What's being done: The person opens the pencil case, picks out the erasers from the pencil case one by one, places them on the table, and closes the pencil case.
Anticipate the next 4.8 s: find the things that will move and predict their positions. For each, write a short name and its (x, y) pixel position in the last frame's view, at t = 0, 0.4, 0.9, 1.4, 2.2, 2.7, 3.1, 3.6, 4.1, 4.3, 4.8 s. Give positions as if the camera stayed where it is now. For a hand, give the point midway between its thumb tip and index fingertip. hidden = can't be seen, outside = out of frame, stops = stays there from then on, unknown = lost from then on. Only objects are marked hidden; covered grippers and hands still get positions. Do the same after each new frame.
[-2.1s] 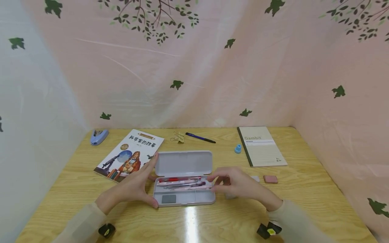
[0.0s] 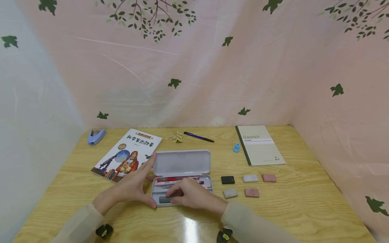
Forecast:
dark gray eraser: (165, 200) (166, 198) (189, 189) (245, 181) (270, 190) stops
pale lavender pencil case: (182, 180) (182, 180) (182, 180) (182, 180) (182, 180) (182, 180) (182, 180) (182, 180) (182, 185) (182, 187) (182, 189)
right hand: (169, 200) (170, 198) (195, 186) (249, 178) (272, 186) (272, 184) (268, 173) (223, 152) (213, 162) (212, 167) (211, 179)

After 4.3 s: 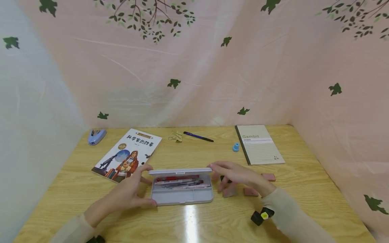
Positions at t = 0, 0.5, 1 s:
right hand: (211, 167) (211, 178) (209, 183)

